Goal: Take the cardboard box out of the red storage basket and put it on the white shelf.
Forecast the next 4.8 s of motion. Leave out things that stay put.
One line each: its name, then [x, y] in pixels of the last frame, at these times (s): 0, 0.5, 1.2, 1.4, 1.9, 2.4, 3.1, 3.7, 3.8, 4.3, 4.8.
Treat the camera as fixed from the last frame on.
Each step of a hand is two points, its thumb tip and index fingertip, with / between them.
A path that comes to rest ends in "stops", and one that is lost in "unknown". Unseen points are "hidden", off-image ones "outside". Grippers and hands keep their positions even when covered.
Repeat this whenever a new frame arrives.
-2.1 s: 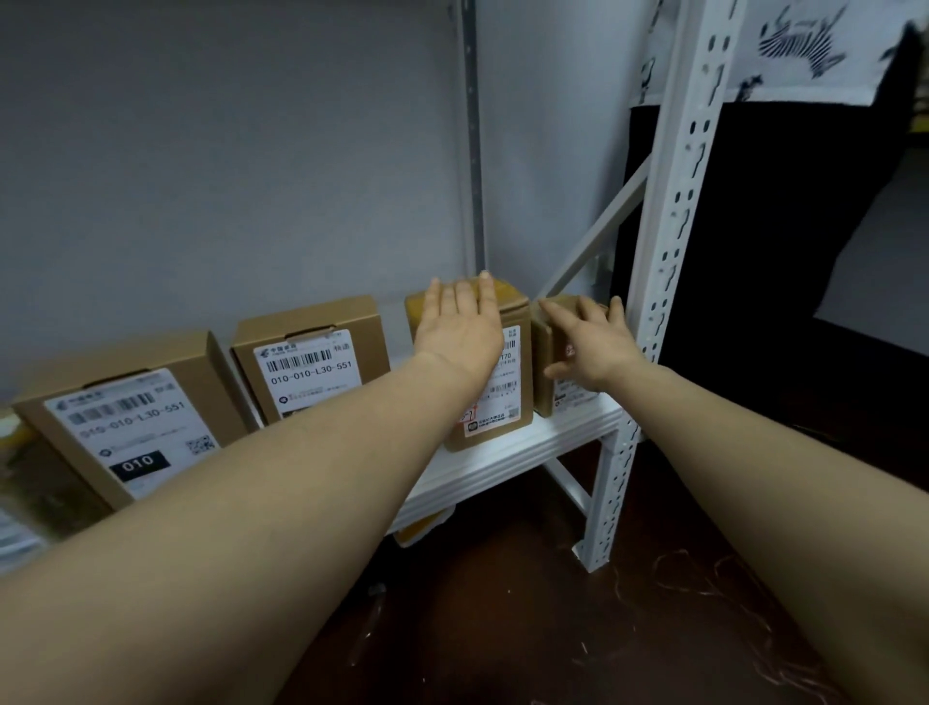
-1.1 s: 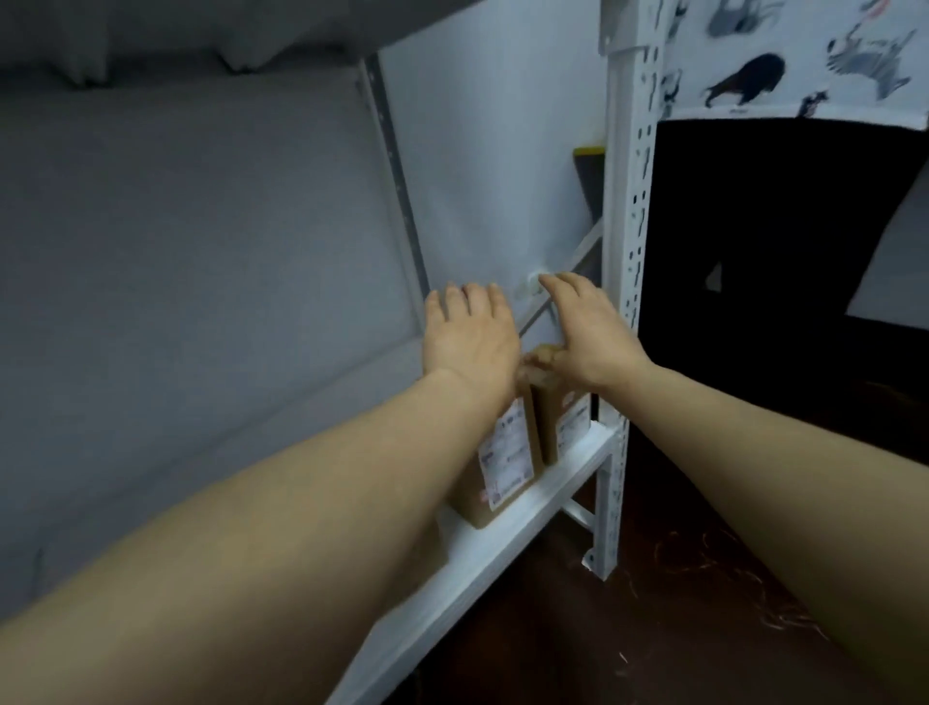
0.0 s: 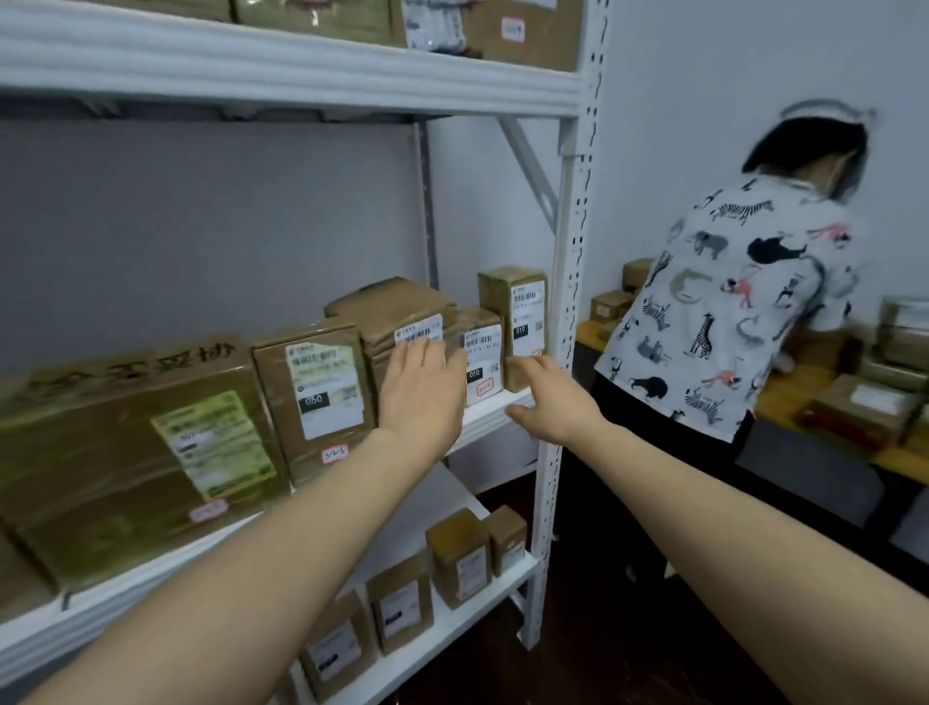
crumpled brown box with white 010 label: [389, 327] [389, 327] [389, 327] [389, 327] [389, 327] [389, 327] [411, 361] [404, 356] [402, 356] [403, 355] [403, 348]
narrow taped box with 050 label: [316, 400] [316, 400] [316, 400] [316, 400] [316, 400] [316, 400] [328, 402] [325, 397] [324, 395] [322, 392] [320, 381]
left hand: [452, 391]/[459, 336] [460, 347]/[459, 279] [483, 341]/[474, 296] [484, 322]/[472, 298] [480, 326]/[466, 297] [468, 325]/[464, 302] [323, 382]/[309, 302] [310, 370]/[306, 306] [309, 369]/[306, 305] [307, 367]/[299, 300] [298, 361]/[277, 286]
right hand: [505, 405]/[509, 350] [511, 354]/[522, 291] [518, 310]/[490, 264] [515, 312]/[487, 264] [509, 312]/[486, 258] [478, 307]/[454, 250] [428, 350]/[395, 296] [421, 342]/[390, 291] [420, 342]/[389, 290] [418, 346]/[387, 284] [371, 338]/[344, 288]

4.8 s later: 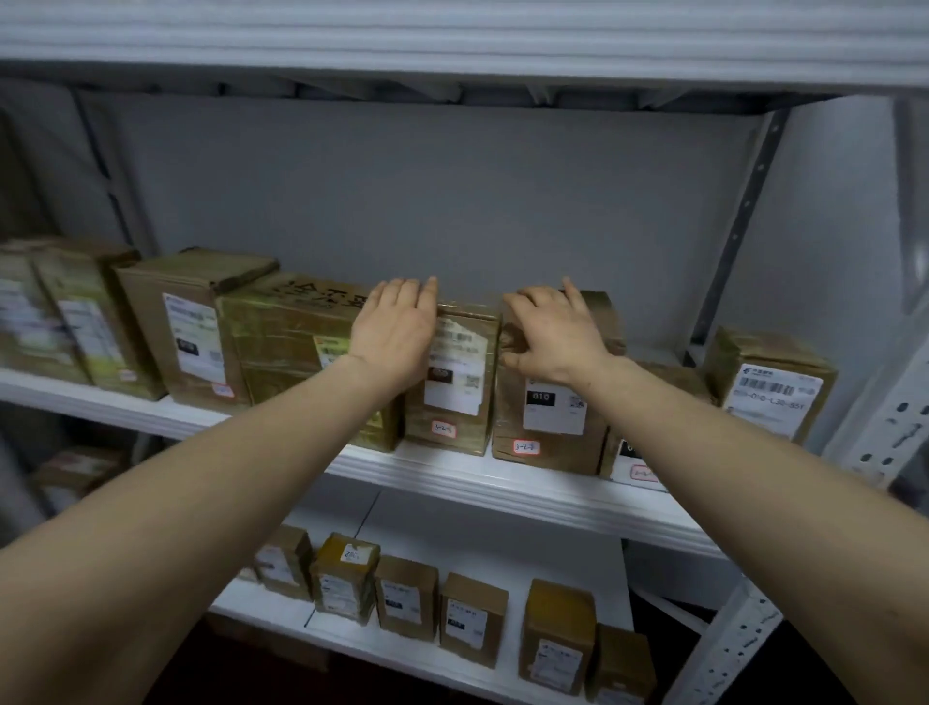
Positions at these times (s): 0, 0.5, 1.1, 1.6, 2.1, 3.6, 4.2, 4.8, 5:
wide yellow-taped box with Chinese characters: [298, 349] [298, 349] [329, 361] [345, 353] [341, 353] [321, 354] [319, 331] stops
deep brown box with 010 label: [193, 327] [193, 327] [198, 332] [214, 325] stops
left hand: [415, 340]/[429, 265] [188, 333]/[196, 269] [187, 329]/[205, 271] [195, 320]/[220, 264] [225, 313]/[224, 264] [193, 291]/[206, 258] outside [4, 302]/[9, 234] outside/[20, 236]
right hand: [499, 351]/[504, 290] [332, 345]/[325, 273] [313, 347]/[305, 286] [321, 341]/[319, 284] [320, 344]/[319, 284] [244, 302]/[285, 273] [58, 274]/[63, 226] [73, 296]/[61, 230] [80, 296]/[67, 235]

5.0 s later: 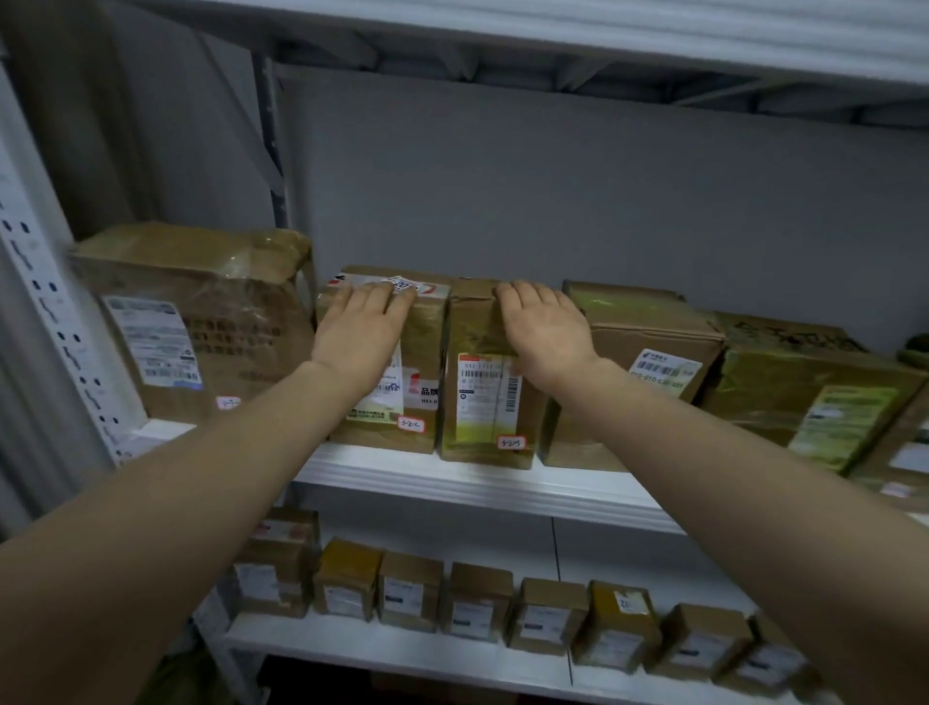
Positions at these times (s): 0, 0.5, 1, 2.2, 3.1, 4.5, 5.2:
narrow box with yellow-white label: [493, 378] [495, 372] [494, 372] [496, 351] stops
large taped box with printed text: [200, 323] [200, 323] [200, 323] [200, 323] [231, 345] [218, 334] [124, 214]
left hand: [374, 336]/[409, 275] [377, 340]/[410, 274] [384, 342]/[411, 271] [350, 343]/[358, 257] [158, 303]/[164, 231] [171, 289]/[172, 215] [123, 236]/[93, 127]
right hand: [515, 355]/[499, 277] [520, 352]/[507, 275] [507, 359]/[499, 268] [421, 349]/[432, 242] [275, 315]/[242, 231] [273, 319]/[255, 222] [190, 224]/[183, 121]

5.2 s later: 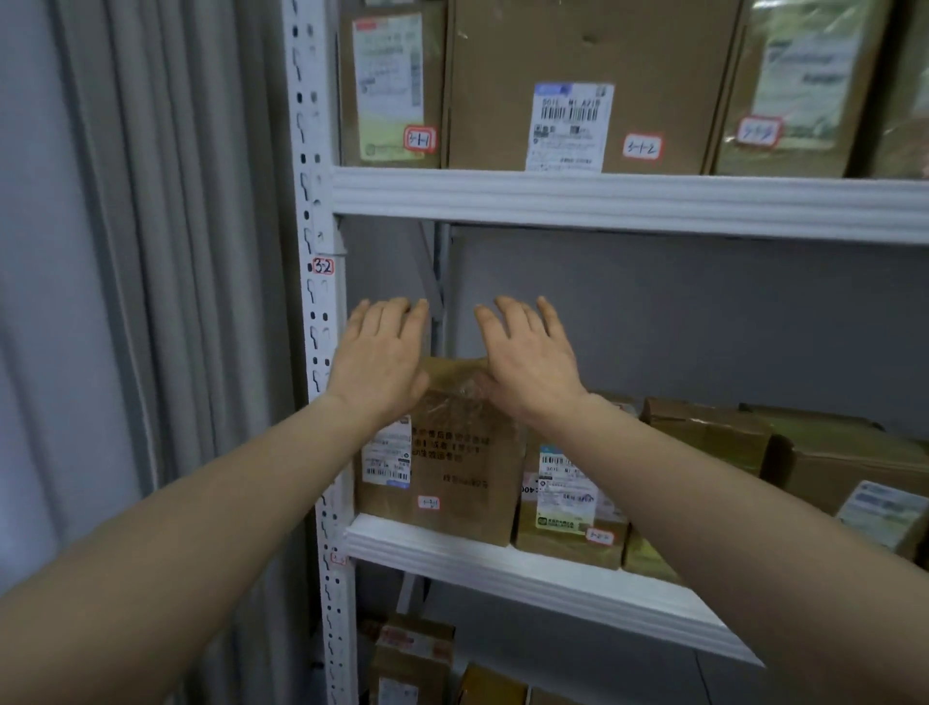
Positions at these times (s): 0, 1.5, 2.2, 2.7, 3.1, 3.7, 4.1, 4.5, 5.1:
left hand: [419, 370]/[415, 296] [418, 115]/outside [416, 128]/outside [416, 129]/outside [428, 113]/outside [763, 112]/[791, 19] [797, 99]/[823, 22] [778, 104]/[810, 35] [774, 100]/[810, 31]
right hand: [475, 362]/[481, 291] [536, 153]/[518, 79] [542, 157]/[514, 84] [545, 156]/[516, 73] [554, 145]/[526, 55] [913, 113]/outside outside outside outside

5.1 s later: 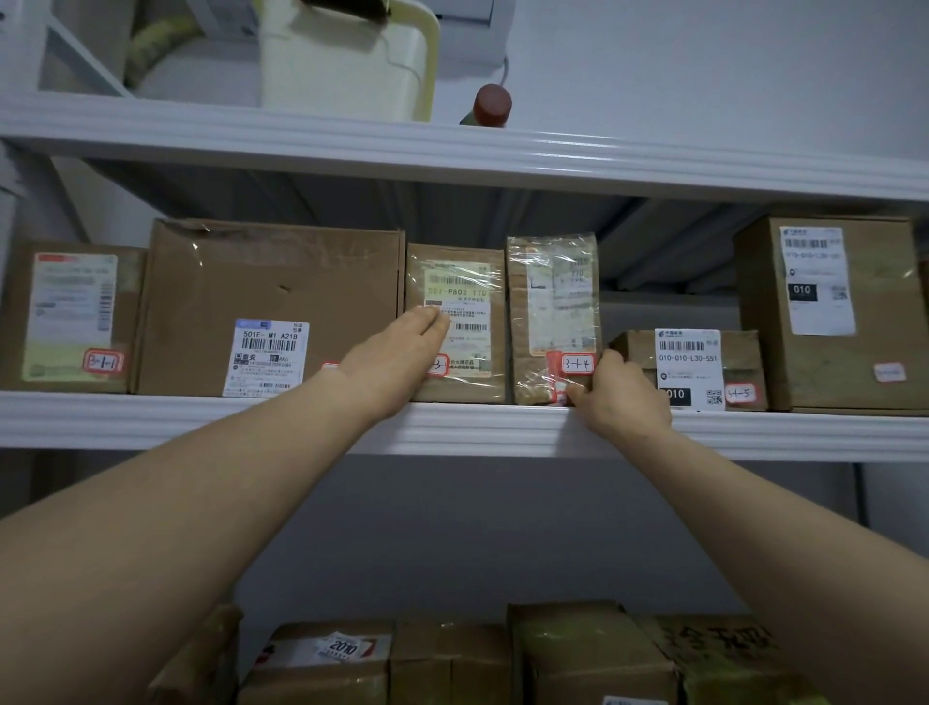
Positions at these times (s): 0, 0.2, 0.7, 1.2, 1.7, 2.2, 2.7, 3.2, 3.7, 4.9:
shiny taped box marked 3-1-4: [553, 320] [553, 319] [551, 291] stops
small flat box marked 3-1-5: [691, 371] [691, 371] [691, 371] [691, 371] [705, 369] [689, 370] [687, 369] [744, 373] stops
tall brown box marked 3-1-6: [839, 315] [839, 315] [839, 315] [839, 315] [839, 315] [839, 315] [839, 315] [823, 316] [819, 313] [790, 316]
left hand: [431, 348]/[449, 300] [418, 362]/[448, 298] [559, 357]/[574, 313] [701, 342]/[684, 301] [695, 359]/[684, 338] [677, 360]/[671, 342] [680, 349]/[662, 312] [805, 279]/[749, 281] [802, 323]/[770, 305] [782, 320]/[754, 310]
right hand: [573, 381]/[602, 368] [571, 381]/[602, 366] [696, 383]/[712, 348] [812, 359]/[783, 327] [794, 367]/[756, 332] [738, 381]/[703, 362] [744, 383]/[712, 364] [910, 336]/[900, 296] [915, 388]/[875, 386] [892, 424]/[818, 405]

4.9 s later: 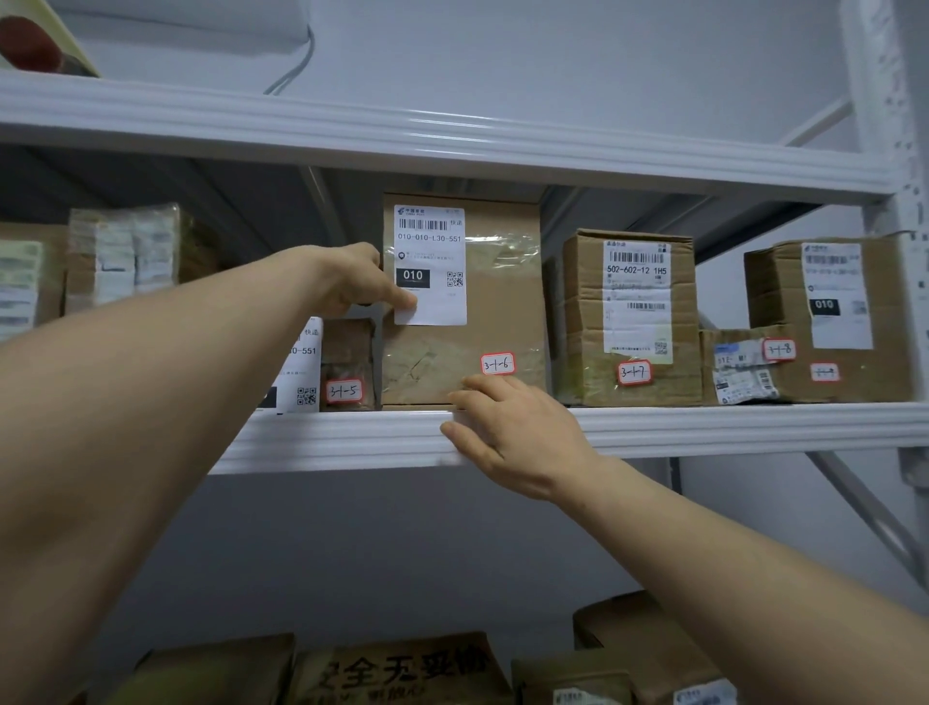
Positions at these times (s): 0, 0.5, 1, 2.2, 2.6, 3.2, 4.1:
tall brown box marked 3-1-6: [463, 301] [447, 290] stops
tiny box marked 3-1-8: [749, 365] [749, 365] [728, 365] [684, 370] [687, 369] [701, 370] [701, 370]
brown box marked 3-1-9: [830, 320] [830, 320] [830, 320] [830, 320] [830, 320] [814, 323] [798, 322]
left hand: [419, 304]/[409, 294] [458, 270]/[435, 217] [640, 332]/[637, 209] [603, 345]/[613, 225] [640, 333]/[642, 220] [844, 287]/[765, 267] [810, 303]/[775, 288]
right hand: [446, 421]/[447, 401] [604, 364]/[592, 329] [739, 353]/[721, 296] [698, 353]/[682, 331] [734, 353]/[707, 302] [868, 365]/[854, 333] [845, 398]/[820, 384]

